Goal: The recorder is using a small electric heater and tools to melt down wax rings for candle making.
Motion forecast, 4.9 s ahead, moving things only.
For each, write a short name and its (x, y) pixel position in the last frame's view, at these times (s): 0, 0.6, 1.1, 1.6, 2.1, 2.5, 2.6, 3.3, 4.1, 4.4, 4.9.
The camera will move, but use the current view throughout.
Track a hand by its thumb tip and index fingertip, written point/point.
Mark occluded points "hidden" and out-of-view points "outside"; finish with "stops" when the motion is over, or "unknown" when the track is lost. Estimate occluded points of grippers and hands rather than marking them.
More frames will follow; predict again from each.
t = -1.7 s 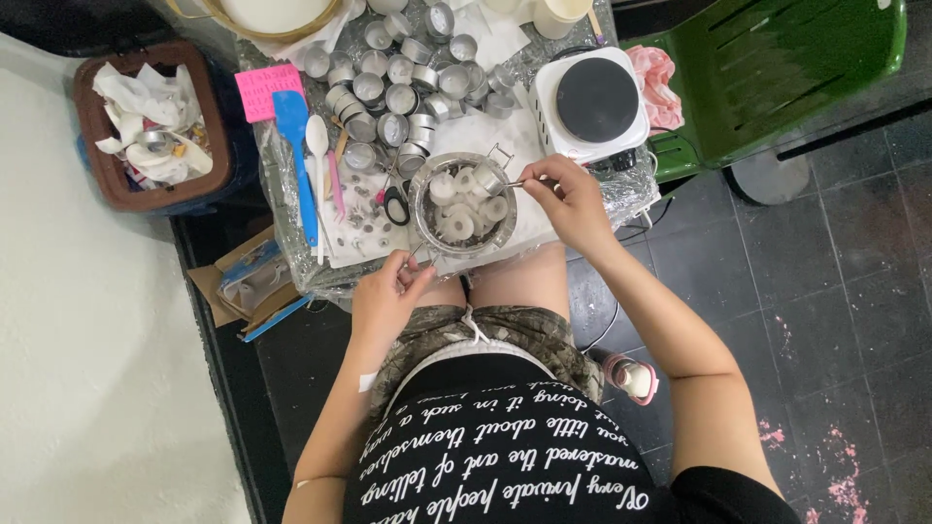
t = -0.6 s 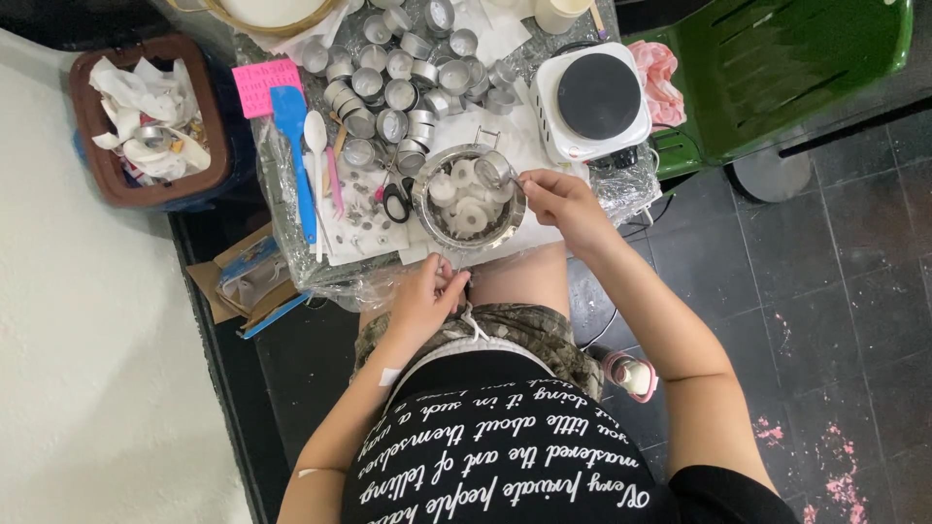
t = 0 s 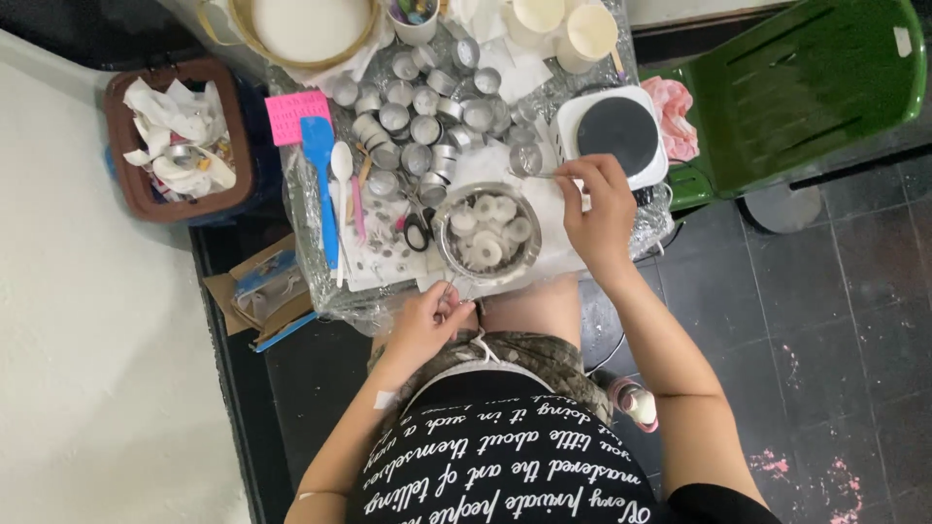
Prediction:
steel melting pot with wire handle: (486, 233) (499, 225) (496, 226) (492, 229) (491, 233) (488, 231) (488, 231) (488, 227) (488, 233) (485, 220) (485, 206)
metal tweezers: (552, 175) (503, 81) (506, 69) (544, 165) (544, 181) (541, 226) (546, 229) (524, 243) stops
small aluminum tealight cup: (526, 157) (483, 81) (473, 87) (473, 87) hidden hidden hidden hidden hidden hidden hidden
left hand: (471, 304)/(453, 307) (462, 287)/(444, 283) (458, 282)/(441, 277) (460, 286)/(437, 285) (461, 285)/(442, 283) (460, 286)/(446, 277) (460, 287)/(446, 276) (461, 284)/(441, 278) (440, 284)/(425, 265) (443, 274)/(423, 263) (454, 262)/(432, 256)
right hand: (562, 177)/(561, 171) (510, 96)/(510, 90) (516, 89)/(515, 78) (559, 178)/(561, 172) (547, 198)/(555, 190) (542, 232)/(546, 220) (545, 225)/(547, 218) (541, 162)/(539, 131) outside outside outside

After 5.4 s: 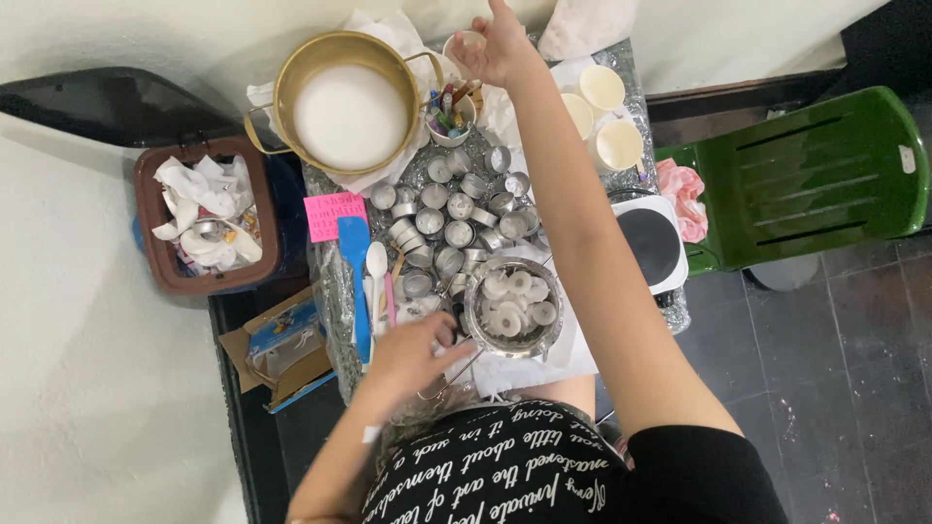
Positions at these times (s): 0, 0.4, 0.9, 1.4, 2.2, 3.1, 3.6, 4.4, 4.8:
left hand: (478, 355)/(453, 332) (454, 199)/(438, 184) (453, 161)/(442, 154) (441, 174)/(428, 174) (455, 198)/(438, 154) (494, 312)/(483, 277) (565, 412)/(553, 379) (541, 393)/(545, 364) (542, 390)/(541, 363)
right hand: outside/(476, 22) outside/(472, 25) outside/(471, 12) outside/(475, 10) (437, 109)/(447, 28) (498, 309)/(492, 271) (526, 391)/(547, 379) (608, 362)/(587, 381) (624, 359)/(607, 369)

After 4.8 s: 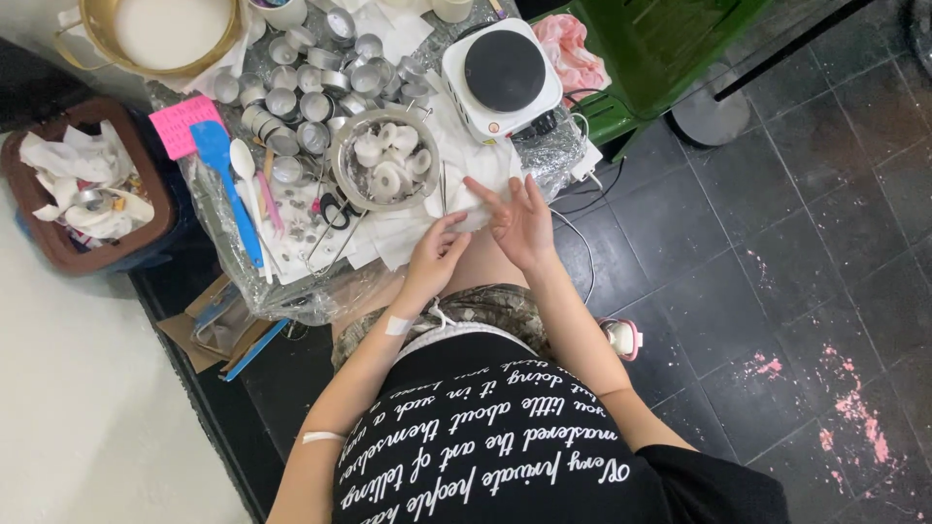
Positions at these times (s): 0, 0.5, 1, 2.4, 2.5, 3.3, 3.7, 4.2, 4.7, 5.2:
left hand: (467, 236)/(463, 216) (461, 233)/(463, 215) (476, 235)/(467, 204) (485, 236)/(490, 201) (478, 220)/(486, 190) (408, 165)/(414, 137) (374, 163)/(375, 158) (405, 160)/(403, 145) (370, 165)/(374, 135) (388, 175)/(382, 153)
right hand: (531, 174)/(515, 185) (468, 227)/(480, 221) (503, 177)/(494, 185) (493, 229)/(497, 232) (505, 237)/(506, 245) (419, 245)/(436, 217) (411, 236)/(420, 206) (398, 246)/(408, 214) (412, 225)/(421, 176) (435, 166)/(424, 138)

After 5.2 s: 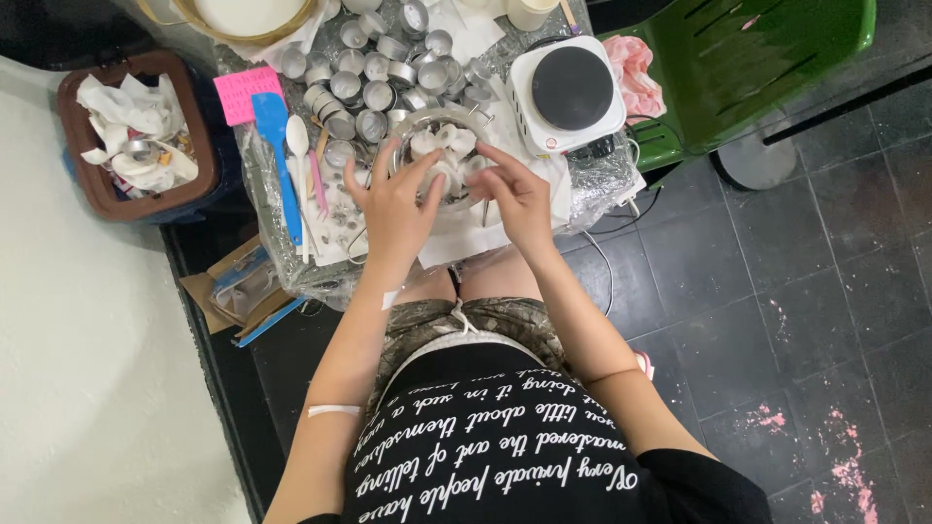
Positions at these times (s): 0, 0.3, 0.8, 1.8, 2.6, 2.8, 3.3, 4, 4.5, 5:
steel melting pot with wire handle: (441, 157) (441, 157) (441, 157) (444, 166) (451, 174) (454, 181) (466, 165) (602, 86) (610, 77) (612, 70)
left hand: (441, 176)/(439, 154) (420, 183)/(422, 170) (395, 216)/(388, 168) (439, 251)/(425, 239) (446, 268)/(430, 262) (447, 270)/(430, 266) (453, 261)/(435, 257) (564, 185)/(550, 170) (577, 181)/(563, 160) (560, 210)/(547, 144)
right hand: (487, 173)/(481, 144) (463, 171)/(472, 141) (542, 177)/(551, 124) (568, 220)/(622, 196) (501, 236)/(517, 188) (509, 225)/(519, 182) (523, 211)/(546, 172) (619, 198)/(623, 193) stops

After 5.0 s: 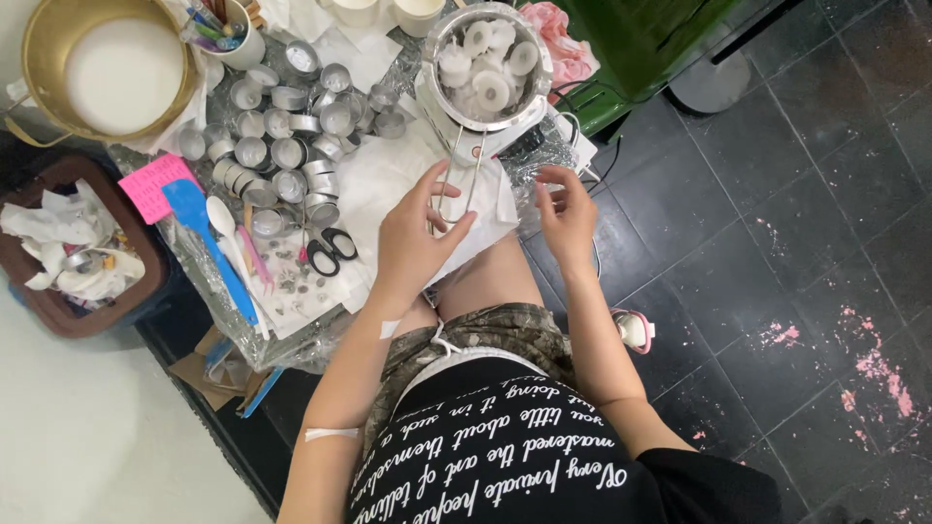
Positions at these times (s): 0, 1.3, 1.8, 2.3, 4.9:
steel melting pot with wire handle: (485, 65) (395, 24) (339, 15) (263, 4) (191, 27)
left hand: (477, 223)/(444, 159) (306, 106)/(271, 102) unknown
right hand: (539, 186)/(544, 171) (509, 198)/(510, 185) (485, 203)/(484, 188) (417, 156)/(392, 137) (294, 78)/(199, 61)

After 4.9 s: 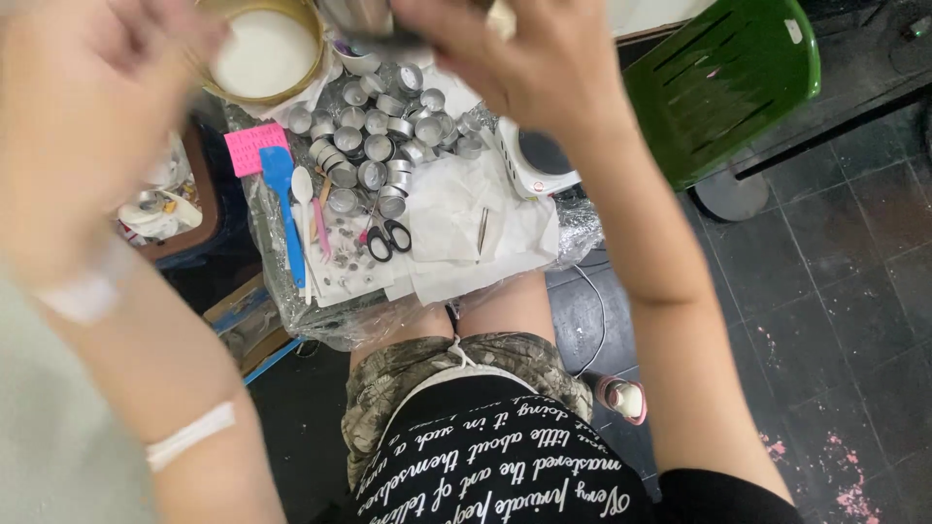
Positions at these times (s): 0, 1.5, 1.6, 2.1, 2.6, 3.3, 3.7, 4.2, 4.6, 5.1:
steel melting pot with wire handle: (400, 20) (589, 138) (589, 137) (588, 129) stops
metal tweezers: (482, 231) (482, 231) (482, 231) (482, 231) (482, 231) (495, 245) (492, 235) (469, 215) (442, 220) (448, 212)
blue silicone spatula: (285, 208) (285, 208) (285, 208) (285, 208) (285, 208) (285, 208) (285, 208) (279, 203) (283, 194) (483, 217)
left hand: (246, 68)/(213, 79) (591, 253)/(572, 229) (596, 259)/(583, 230) (546, 277)/(547, 251) (500, 251)/(489, 237) (497, 256)/(489, 248) (494, 254)/(487, 246) (311, 239)/(290, 228) (295, 233)/(280, 230) (435, 255)/(427, 244)
right hand: (468, 73)/(420, 40) (634, 178)/(669, 144) (646, 179)/(692, 152) (658, 206)/(661, 193) (638, 212)/(672, 182) (505, 250)/(511, 226) (501, 247)/(497, 230) (481, 225)/(488, 218) (465, 250)/(464, 230) (556, 237)/(508, 204)

